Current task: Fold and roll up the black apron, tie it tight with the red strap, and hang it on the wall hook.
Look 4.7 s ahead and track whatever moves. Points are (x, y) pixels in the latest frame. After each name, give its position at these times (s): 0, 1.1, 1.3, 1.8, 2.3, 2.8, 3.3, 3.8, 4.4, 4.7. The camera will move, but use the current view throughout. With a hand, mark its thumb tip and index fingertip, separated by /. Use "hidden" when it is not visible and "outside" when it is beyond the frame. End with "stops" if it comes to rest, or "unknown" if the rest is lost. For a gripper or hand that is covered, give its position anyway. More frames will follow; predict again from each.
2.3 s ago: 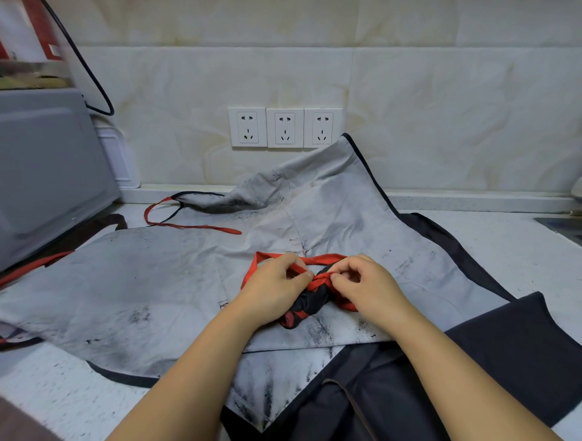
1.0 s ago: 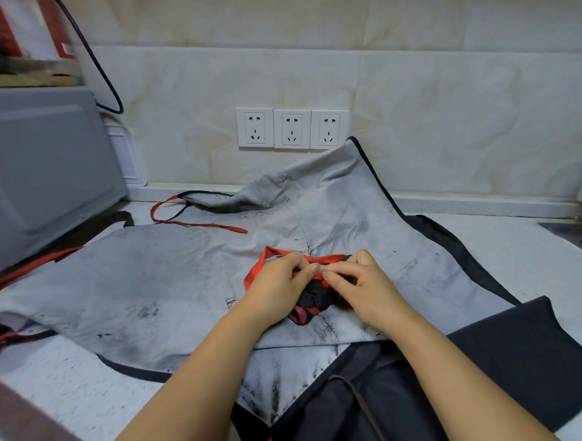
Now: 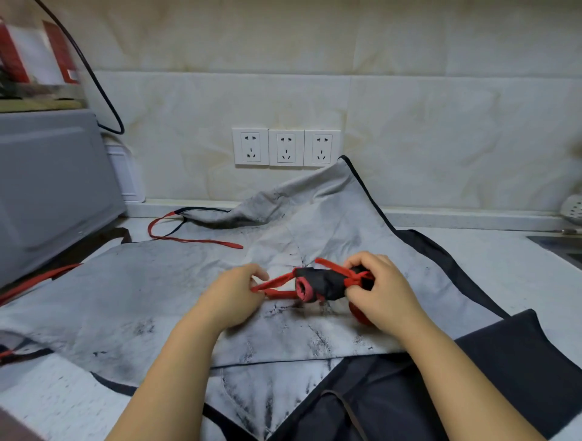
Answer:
rolled black apron with red straps: (329, 284) (315, 350) (308, 331) (106, 117) outside hidden hidden hidden hidden hidden
left hand: (260, 291)/(269, 281) (257, 193)/(283, 188) (268, 177)/(278, 150) outside outside unknown
right hand: (350, 289)/(342, 276) (328, 244)/(338, 195) (300, 186)/(301, 145) outside outside unknown

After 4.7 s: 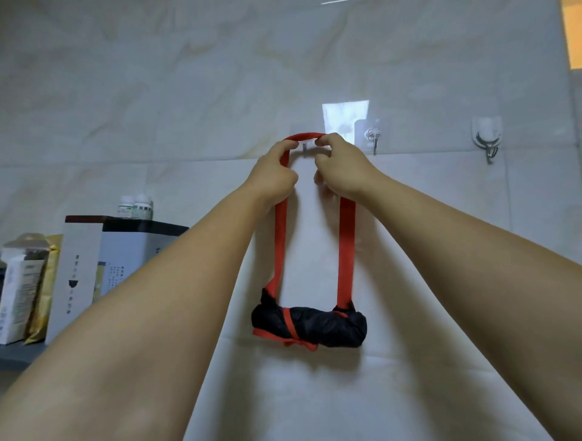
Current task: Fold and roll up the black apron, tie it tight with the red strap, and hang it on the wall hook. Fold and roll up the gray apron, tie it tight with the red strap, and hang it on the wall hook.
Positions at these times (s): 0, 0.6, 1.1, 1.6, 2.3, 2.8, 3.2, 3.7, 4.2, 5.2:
rolled black apron with red straps: (309, 326) (307, 347) (288, 356) hidden hidden hidden hidden hidden hidden hidden
left hand: (286, 176)/(295, 143) (289, 203)/(296, 195) (419, 297)/(431, 269) unknown
right hand: (322, 156)/(316, 143) (320, 203)/(306, 177) (435, 331)/(417, 279) unknown

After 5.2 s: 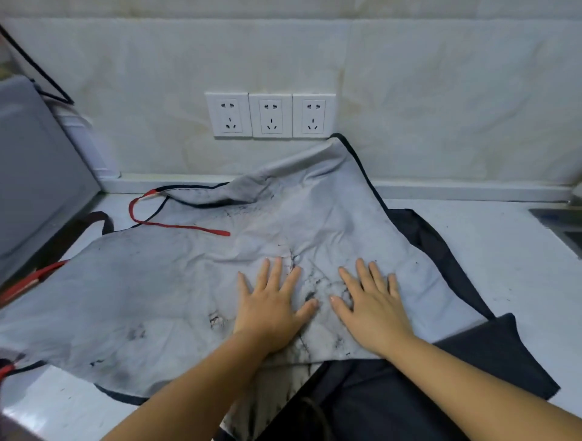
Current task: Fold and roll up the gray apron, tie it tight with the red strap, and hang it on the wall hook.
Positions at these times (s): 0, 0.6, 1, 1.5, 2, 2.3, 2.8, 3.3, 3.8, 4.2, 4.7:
gray apron with black patterned front and red straps: (255, 273) (252, 289) (256, 284) (242, 301) (241, 299) (235, 299) (246, 281) (257, 277) (258, 282) stops
left hand: (315, 298)/(296, 261) (290, 361)/(308, 331) (247, 326)/(251, 319) (277, 417)/(286, 371) (211, 298)/(227, 263) (300, 349)/(283, 304) (310, 293)/(293, 269) (375, 298)/(356, 262) (347, 279)/(336, 270) (353, 283)/(332, 302) (353, 286)/(338, 287)
right hand: (334, 291)/(342, 261) (367, 361)/(351, 334) (379, 293)/(375, 297) (367, 298)/(351, 280) (348, 307)/(354, 271) (342, 312)/(349, 279) (377, 257)/(376, 251) (392, 172)/(397, 187) (423, 218)/(400, 231) (420, 205)/(426, 217) (349, 233)/(355, 205)

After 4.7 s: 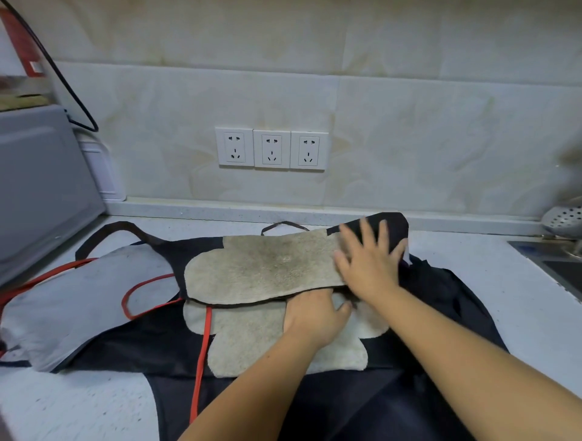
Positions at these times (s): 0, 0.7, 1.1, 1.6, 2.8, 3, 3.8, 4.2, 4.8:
gray apron with black patterned front and red straps: (255, 300) (257, 301) (243, 302) (240, 306) (242, 297) (248, 305) (242, 306) stops
left hand: (346, 300)/(331, 304) (166, 282)/(144, 267) (91, 282)/(90, 284) (206, 283)/(206, 277) (237, 285)/(239, 275) (221, 280)/(212, 276) (148, 251)/(151, 259) (104, 268)/(75, 250) (87, 252)/(86, 259)
right hand: (340, 250)/(346, 225) (333, 269)/(344, 251) (250, 281)/(255, 256) (245, 289)/(244, 272) (278, 253)/(269, 249) (298, 295)/(282, 289) (299, 290)/(272, 265) (282, 291)/(271, 271) (282, 290)/(271, 272)

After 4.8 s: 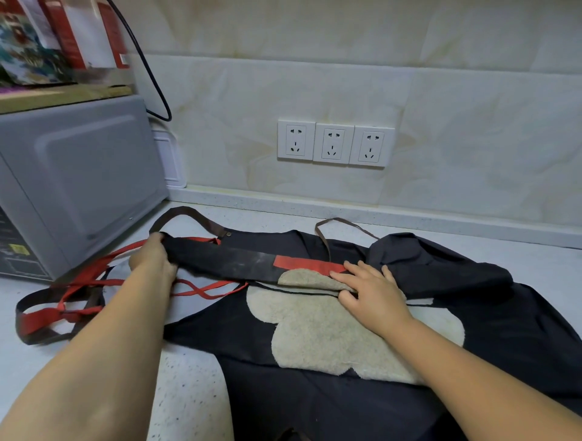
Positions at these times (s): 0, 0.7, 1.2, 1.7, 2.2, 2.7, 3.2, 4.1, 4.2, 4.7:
gray apron with black patterned front and red straps: (296, 296) (298, 295) (290, 298) (310, 306) (319, 306) (323, 303) (326, 290) (318, 289) (318, 288) (313, 288)
left hand: (160, 233)/(157, 239) (128, 237)/(120, 238) (346, 285)/(346, 263) (352, 286)/(349, 264) (364, 298)/(366, 276) (310, 314)/(313, 318) (304, 272)/(312, 260) (362, 290)/(359, 268) (361, 287)/(360, 266) (226, 277)/(208, 262)
right hand: (342, 286)/(330, 267) (341, 285)/(330, 268) (359, 272)/(354, 256) (444, 287)/(475, 278) (375, 389)/(357, 317) (406, 308)/(410, 316) (396, 287)/(401, 281) (417, 282)/(428, 264) (375, 280)/(377, 257) (345, 291)/(350, 268)

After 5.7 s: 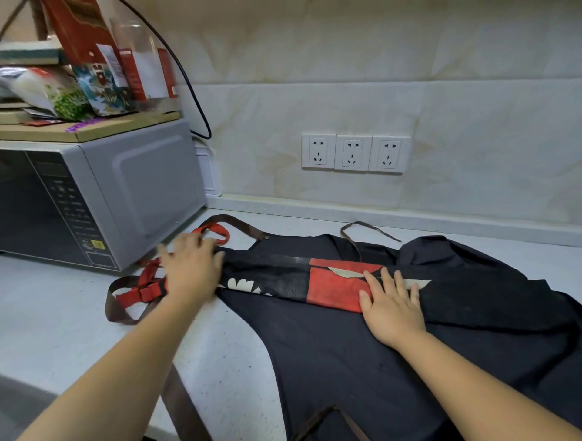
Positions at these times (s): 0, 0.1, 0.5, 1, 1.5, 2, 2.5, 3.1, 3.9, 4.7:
left hand: (232, 253)/(224, 251) (281, 261)/(278, 254) (240, 270)/(237, 259) (230, 263)/(228, 255) (377, 296)/(380, 272) (506, 318)/(506, 298) (507, 306)/(509, 306) (491, 298)/(498, 294) (472, 289)/(482, 271) (454, 275)/(464, 274)
right hand: (364, 287)/(368, 266) (363, 287)/(367, 266) (365, 287)/(369, 265) (364, 288)/(368, 267) (437, 285)/(419, 263) (513, 302)/(536, 297) (516, 290)/(512, 284) (501, 296)/(511, 298) (493, 292)/(478, 292) (470, 281)/(468, 288)

